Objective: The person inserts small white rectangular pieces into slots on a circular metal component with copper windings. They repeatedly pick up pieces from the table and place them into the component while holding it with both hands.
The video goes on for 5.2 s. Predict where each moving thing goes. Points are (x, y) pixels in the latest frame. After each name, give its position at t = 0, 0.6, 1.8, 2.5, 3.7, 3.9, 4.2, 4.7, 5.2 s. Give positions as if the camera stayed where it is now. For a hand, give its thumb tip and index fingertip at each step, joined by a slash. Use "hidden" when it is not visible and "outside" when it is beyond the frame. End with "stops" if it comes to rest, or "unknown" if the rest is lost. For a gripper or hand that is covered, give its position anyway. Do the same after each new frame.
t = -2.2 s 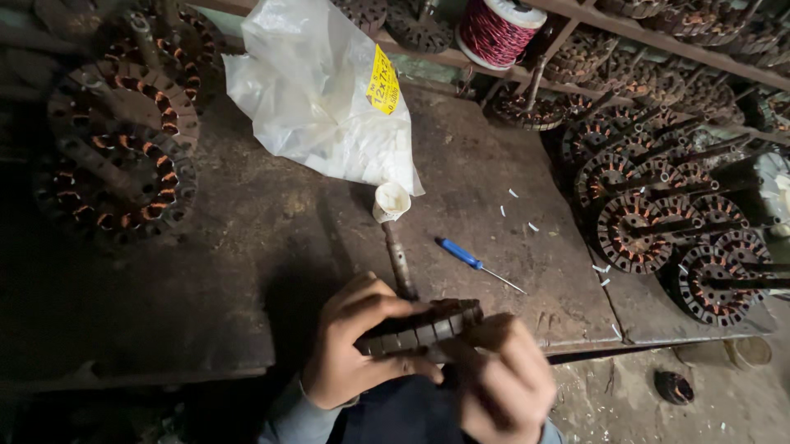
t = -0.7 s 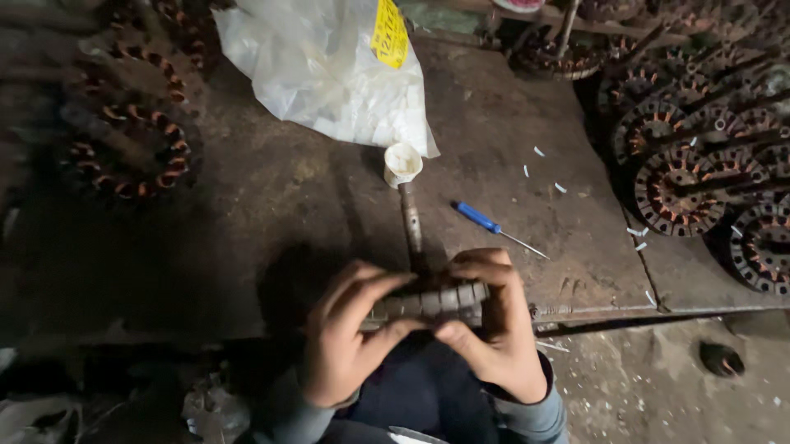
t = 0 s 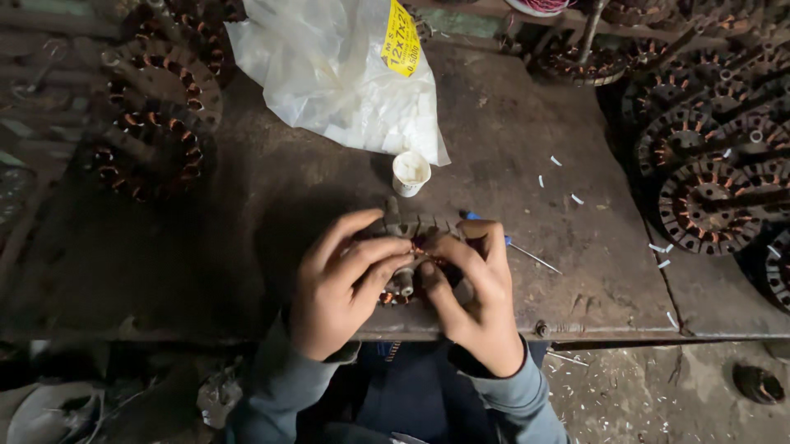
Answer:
round metal stator with copper windings and shaft: (405, 261) (372, 263) (376, 261) (390, 268) (424, 275) (421, 272) (413, 290) (409, 285) (417, 301)
small white rectangular piece: hidden hidden hidden (467, 247) (462, 307) (462, 292) (459, 294) (442, 296) (442, 312)
left hand: (396, 259)/(395, 241) (356, 265)/(336, 251) (361, 266)/(342, 252) (378, 287)/(362, 270) (404, 288)/(414, 284) (409, 291)/(417, 283) (420, 310)/(393, 253) (421, 305)/(414, 263) (427, 319)/(420, 283)
right hand: (429, 272)/(433, 243) (419, 179)/(409, 165) (458, 234)/(450, 219) (471, 252)/(473, 239) (470, 312)/(480, 303) (462, 303)/(482, 292) (468, 301)/(482, 292) (451, 323)/(466, 305) (461, 335)/(471, 325)

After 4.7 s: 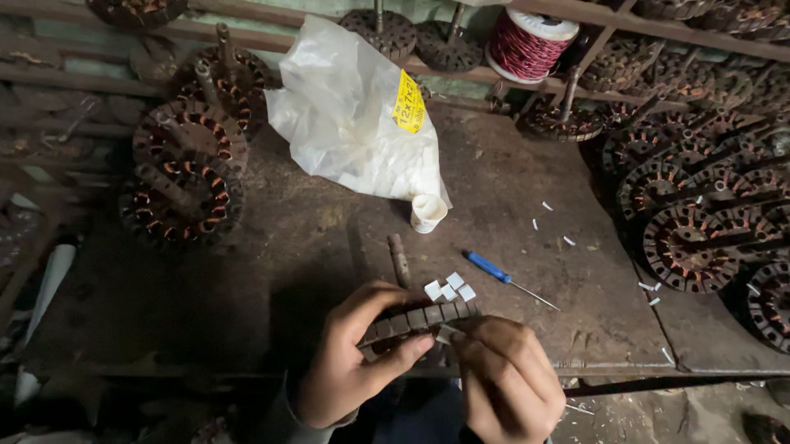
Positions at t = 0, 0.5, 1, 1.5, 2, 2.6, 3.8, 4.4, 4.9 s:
round metal stator with copper windings and shaft: (417, 322) (424, 337) (433, 343) (448, 342) (450, 352) (439, 398) (443, 418) (442, 421) (450, 410)
small white rectangular piece: (448, 333) (448, 349) (458, 349) hidden hidden hidden hidden hidden hidden
left hand: (429, 342)/(421, 302) (434, 356)/(427, 321) (436, 365)/(437, 319) (445, 366)/(452, 312) (448, 373)/(450, 327) (459, 436)/(437, 377) (448, 440)/(447, 409) outside/(459, 424) outside/(449, 411)
right hand: (457, 360)/(471, 342) (467, 372)/(477, 361) (463, 397)/(463, 355) (464, 373)/(472, 356) (473, 402)/(476, 358) (436, 436)/(464, 360) outside/(473, 401) outside/(494, 425) outside/(498, 393)

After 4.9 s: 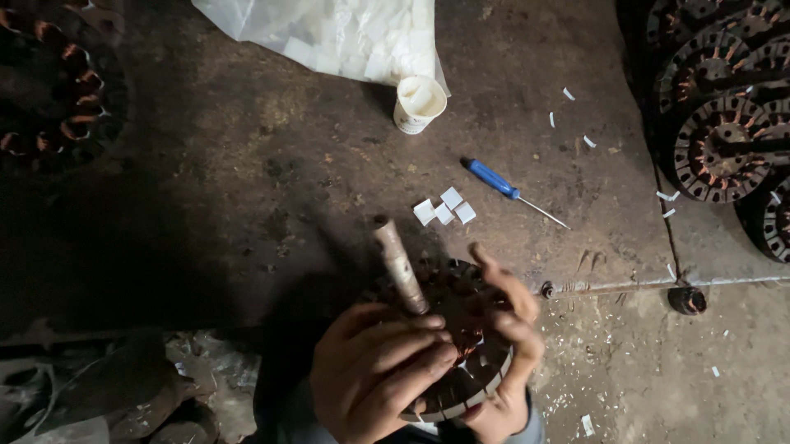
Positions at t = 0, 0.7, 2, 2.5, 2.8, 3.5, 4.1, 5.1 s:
round metal stator with copper windings and shaft: (442, 342) (448, 322) (424, 360) (419, 361) (421, 360) (406, 366) (429, 309) (444, 256)
left hand: (436, 389)/(443, 349) (448, 352)/(438, 317) (420, 398)/(428, 393) (413, 403)/(413, 396) (408, 407)/(410, 395) (387, 406)/(376, 398) (423, 341)/(400, 286) (442, 274)/(451, 276)
right hand: (453, 377)/(496, 318) (497, 337)/(483, 301) (455, 401)/(488, 361) (446, 386)/(480, 374) (441, 386)/(479, 374) (428, 396)/(459, 393) (431, 348)/(483, 278) (446, 291)/(479, 273)

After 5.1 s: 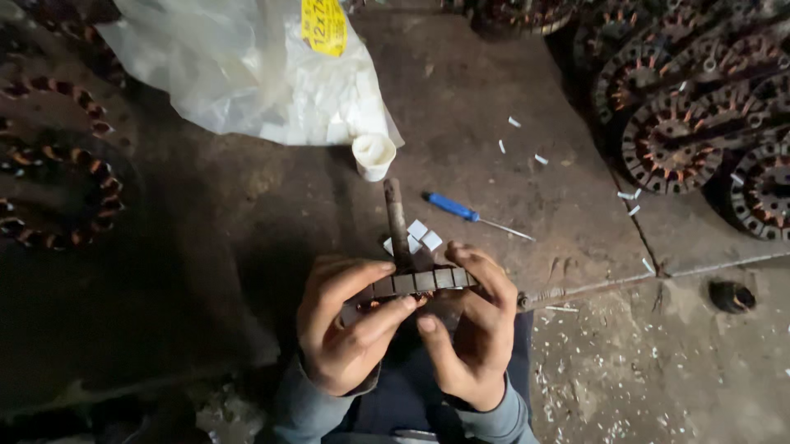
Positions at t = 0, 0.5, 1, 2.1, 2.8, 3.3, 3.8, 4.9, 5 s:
round metal stator with copper windings and shaft: (413, 284) (397, 264) (325, 269) (366, 291) (372, 286) (373, 298) (379, 300) (373, 319) (378, 330)
small white rectangular piece: (431, 241) (429, 237) (428, 234) (406, 304) (405, 294) (414, 301) (409, 303) (398, 331) hidden
left hand: (415, 300)/(412, 299) (385, 279)/(388, 275) (315, 272)/(293, 267) (370, 301)/(370, 302) (387, 320)/(372, 301) (392, 314)/(371, 279) (393, 318)/(373, 286) (399, 344)/(368, 292) (402, 356)/(372, 306)
right hand: (425, 317)/(450, 295) (411, 292)/(423, 277) (442, 250)/(451, 222) (423, 321)/(430, 311) (434, 325)/(428, 308) (432, 310)/(449, 319) (430, 333)/(427, 311) (394, 360)/(414, 259) (388, 369)/(402, 275)

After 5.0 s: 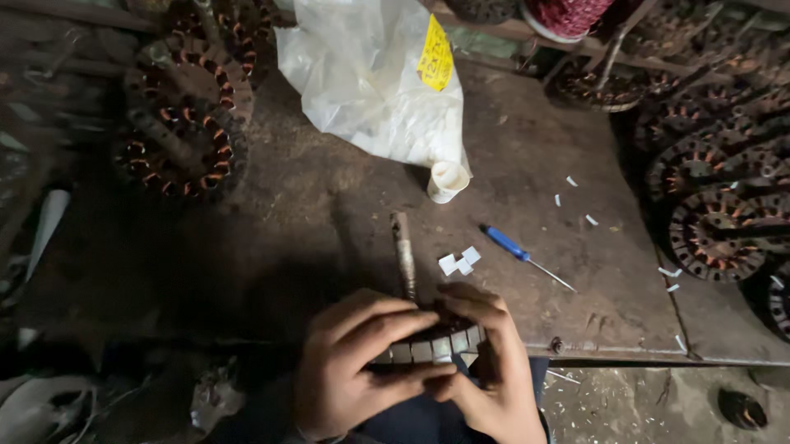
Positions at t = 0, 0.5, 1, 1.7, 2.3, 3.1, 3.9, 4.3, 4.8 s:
round metal stator with copper windings and shaft: (426, 340) (430, 361) (428, 382) (430, 347) (433, 353) (428, 380) (425, 335) (415, 318) (422, 298)
small white rectangular piece: (472, 255) (472, 255) (472, 255) (472, 255) (472, 255) (472, 255) (472, 255) (471, 256) (472, 289)
left hand: (445, 370)/(430, 315) (434, 402)/(437, 344) (434, 434)/(427, 372) (428, 377)/(419, 329) (426, 381)/(422, 340) (443, 437)/(429, 373) (434, 366)/(429, 319) (424, 335)/(404, 292) (427, 311)/(405, 276)
right hand: (426, 379)/(453, 296) (445, 410)/(460, 342) (426, 420)/(457, 370) (443, 371)/(469, 288) (461, 378)/(461, 322) (441, 436)/(473, 372) (484, 278)/(488, 255) (471, 259)/(482, 244) (509, 296)/(515, 293)

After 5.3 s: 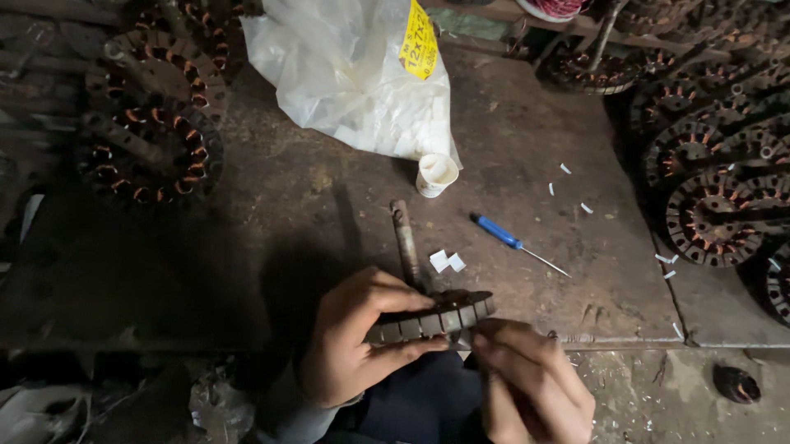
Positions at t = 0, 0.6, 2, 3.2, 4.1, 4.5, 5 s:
round metal stator with copper windings and shaft: (430, 319) (434, 328) (441, 311) (445, 318) (436, 367) (435, 378) (434, 377)
small white rectangular piece: (465, 337) (458, 357) (457, 347) hidden hidden hidden hidden
left hand: (442, 344)/(419, 299) (440, 363)/(431, 322) (443, 338)/(446, 295) (453, 340)/(449, 294) (448, 401)/(438, 354) (458, 430)/(444, 376) (453, 433)/(440, 373)
right hand: (481, 349)/(491, 346) (472, 367)/(483, 371) (475, 354)/(479, 333) (477, 388)/(468, 334) (433, 411)/(462, 331) (438, 407)/(462, 366) (429, 413)/(465, 364)

